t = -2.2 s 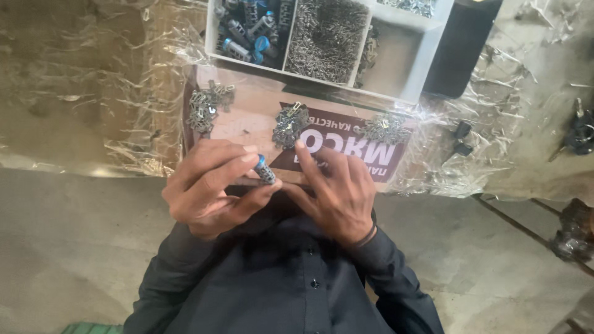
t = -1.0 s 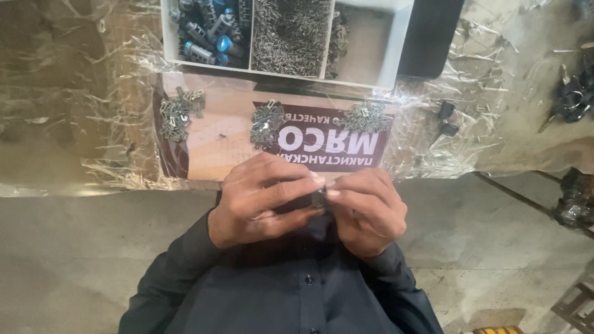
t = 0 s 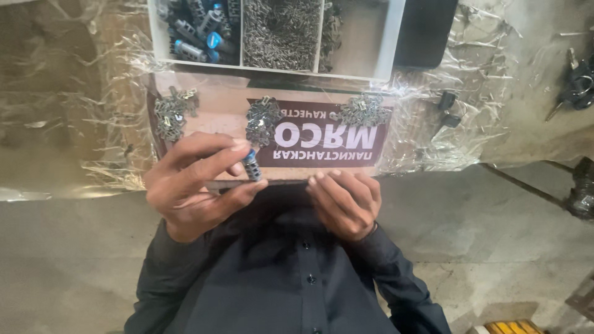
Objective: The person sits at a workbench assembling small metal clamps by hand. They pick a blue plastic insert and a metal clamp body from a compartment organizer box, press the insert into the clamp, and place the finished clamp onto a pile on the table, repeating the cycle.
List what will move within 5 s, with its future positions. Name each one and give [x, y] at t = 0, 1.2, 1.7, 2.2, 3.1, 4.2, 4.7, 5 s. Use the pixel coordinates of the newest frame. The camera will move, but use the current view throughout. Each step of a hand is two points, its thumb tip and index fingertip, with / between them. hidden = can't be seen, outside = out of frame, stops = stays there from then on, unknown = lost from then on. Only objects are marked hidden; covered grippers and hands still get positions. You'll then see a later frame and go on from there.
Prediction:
blue-capped metal lock cylinder: [251, 166] [170, 167] [292, 192] [309, 193] [324, 193] [231, 173] [312, 199] [323, 201]
left hand: [262, 178]/[243, 147] [184, 178]/[148, 150] [293, 207]/[284, 175] [308, 205]/[303, 175] [320, 204]/[319, 181] [239, 193]/[214, 159] [310, 215]/[307, 185] [316, 215]/[318, 186]
right hand: [312, 182]/[309, 178] [238, 186]/[227, 166] [325, 183]/[333, 186] [322, 189]/[325, 189] [335, 196]/[334, 191] [276, 174]/[286, 139] [338, 186]/[347, 180] [336, 204]/[347, 204]

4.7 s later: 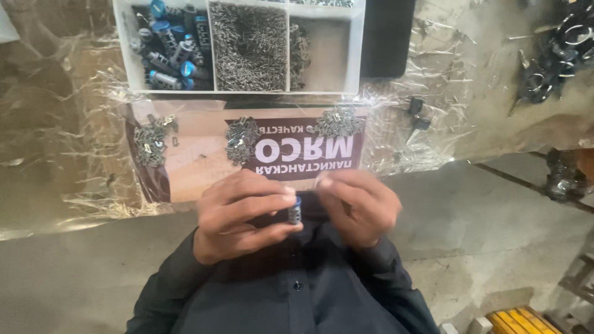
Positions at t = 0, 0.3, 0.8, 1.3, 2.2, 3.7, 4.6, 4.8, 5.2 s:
blue-capped metal lock cylinder: [295, 210] [306, 210] [310, 208] [293, 204] [308, 198] [289, 197] [303, 204] stops
left hand: [295, 225]/[289, 197] [301, 225]/[300, 197] [307, 219]/[307, 196] [292, 219]/[284, 191] [309, 214]/[306, 184] [292, 211]/[280, 183] [302, 219]/[295, 188] [305, 221]/[298, 192] [302, 217]/[299, 194]
right hand: [321, 195]/[328, 188] [320, 212]/[329, 212] [320, 208]/[318, 208] [309, 169]/[318, 150] [404, 137]/[417, 136] [313, 210]/[311, 206] [337, 205]/[344, 201] [319, 213]/[321, 208] [315, 216]/[318, 193]

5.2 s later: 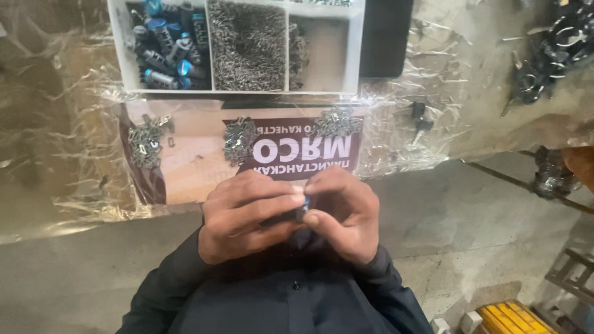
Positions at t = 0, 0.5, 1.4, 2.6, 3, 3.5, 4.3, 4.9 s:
blue-capped metal lock cylinder: [303, 208] [129, 212] [242, 207] [271, 194] [279, 197] [299, 208] [313, 215] [319, 194]
left hand: [300, 218]/[297, 195] [151, 227]/[104, 201] [248, 220]/[228, 193] [275, 210]/[258, 180] [283, 212]/[270, 183] [301, 222]/[292, 192] [309, 231]/[307, 197] [300, 195]/[313, 182]
right hand: [313, 218]/[316, 194] [205, 197]/[193, 174] [263, 211]/[269, 208] [290, 175]/[315, 138] [294, 194]/[297, 175] [332, 209]/[330, 204] [321, 221]/[324, 211] [408, 141]/[428, 137]

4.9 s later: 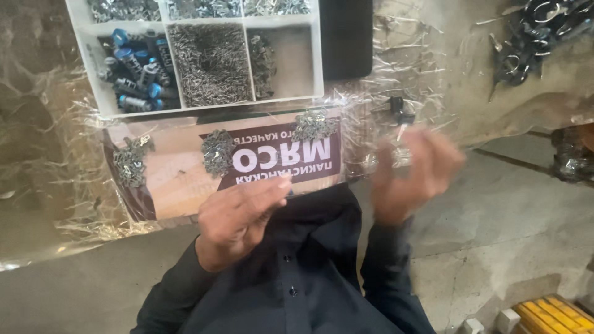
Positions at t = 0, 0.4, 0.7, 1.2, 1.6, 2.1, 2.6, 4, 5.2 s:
blue-capped metal lock cylinder: [295, 196] [298, 183] [298, 192] [275, 188] [284, 192] [275, 199] hidden hidden hidden
black-headed keys on a ring: [400, 111] [399, 144] [334, 191] [321, 187] [309, 186] [294, 196] hidden hidden hidden
black-headed keys on a ring: hidden hidden hidden hidden hidden hidden hidden outside [476, 114]
left hand: [279, 199]/[287, 185] [294, 192]/[295, 177] [295, 199]/[294, 184] [274, 193]/[273, 179] [281, 198]/[276, 187] [266, 204]/[265, 191] [217, 178]/[203, 171] [273, 180]/[263, 168] [293, 168]/[299, 146]
right hand: [383, 136]/[402, 129] [388, 144]/[401, 137] [333, 192]/[344, 177] [318, 191]/[325, 177] [299, 192]/[306, 179] [298, 192]/[293, 185] [366, 84]/[367, 33] outside [488, 107]/[482, 105]

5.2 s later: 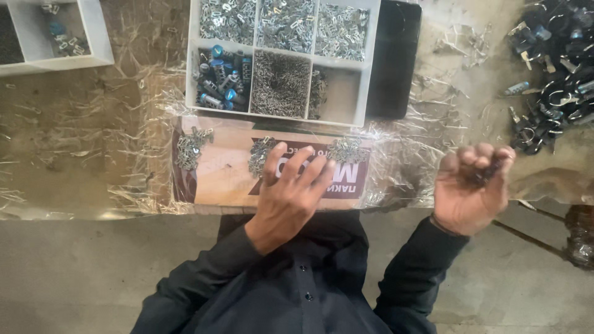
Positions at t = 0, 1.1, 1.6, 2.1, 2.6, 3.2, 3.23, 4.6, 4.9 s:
black-headed keys on a ring: [489, 169] [420, 141] stops
blue-capped metal lock cylinder: hidden [219, 91] [284, 132] [251, 73] [262, 76] [264, 84] [265, 83] [257, 78] [260, 81]
left hand: [321, 183]/[331, 165] [232, 100]/[227, 79] [279, 146]/[272, 107] [257, 92]/[246, 47] [261, 93]/[253, 56] [260, 96]/[258, 63] [259, 96]/[256, 62] [263, 99]/[247, 59] [264, 96]/[252, 62]
right hand: [500, 164]/[495, 162] [306, 145]/[330, 129] [294, 146]/[300, 131] [279, 69]/[278, 59] [280, 84]/[281, 81] [278, 95]/[280, 88] [280, 90]/[284, 81] [287, 95]/[287, 82] [290, 98]/[292, 87]

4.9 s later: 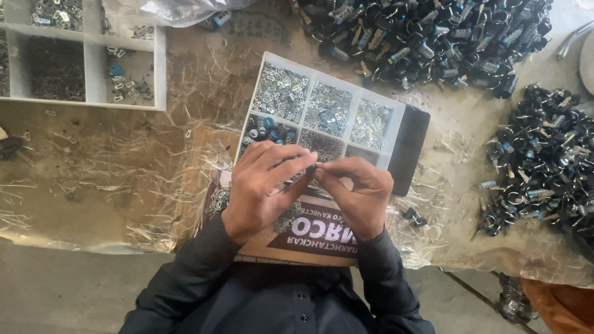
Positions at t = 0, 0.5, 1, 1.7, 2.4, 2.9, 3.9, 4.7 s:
right hand: [323, 174]/[327, 166] [326, 176]/[331, 168] [318, 165]/[319, 156] [323, 166]/[323, 159] [318, 169]/[318, 165] [316, 169]/[320, 159] [318, 168]/[318, 164] [316, 163]/[318, 155]

